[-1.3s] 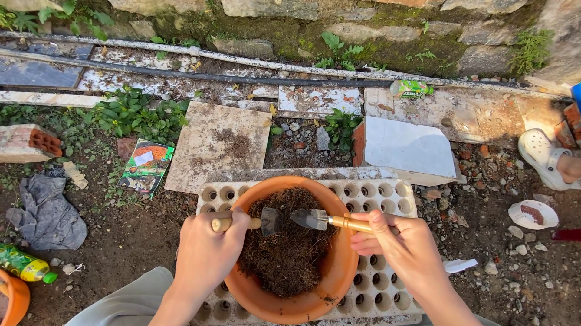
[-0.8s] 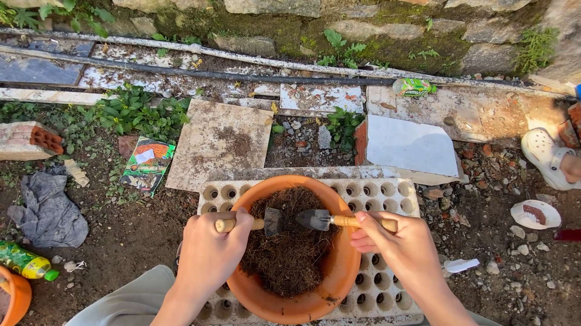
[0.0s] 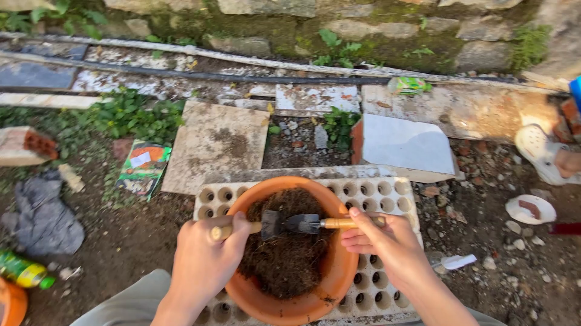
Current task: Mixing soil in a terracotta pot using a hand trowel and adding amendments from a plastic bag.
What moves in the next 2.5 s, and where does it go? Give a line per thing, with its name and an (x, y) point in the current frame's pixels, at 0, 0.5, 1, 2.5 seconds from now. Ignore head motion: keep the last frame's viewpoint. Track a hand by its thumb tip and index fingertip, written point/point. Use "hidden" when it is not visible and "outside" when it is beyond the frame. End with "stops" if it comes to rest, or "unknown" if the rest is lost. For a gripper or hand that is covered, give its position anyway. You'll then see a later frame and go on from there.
small square spade with wooden handle: (249, 227) (252, 238) (246, 240) (238, 242)
pointed hand trowel with wooden handle: (333, 223) (333, 217) (328, 223) outside
left hand: (238, 218)/(219, 251) (249, 237)/(228, 263) (243, 238)/(220, 267) (241, 231)/(216, 275)
right hand: (348, 211)/(342, 221) (354, 209)/(342, 216) (352, 218)/(341, 217) outside

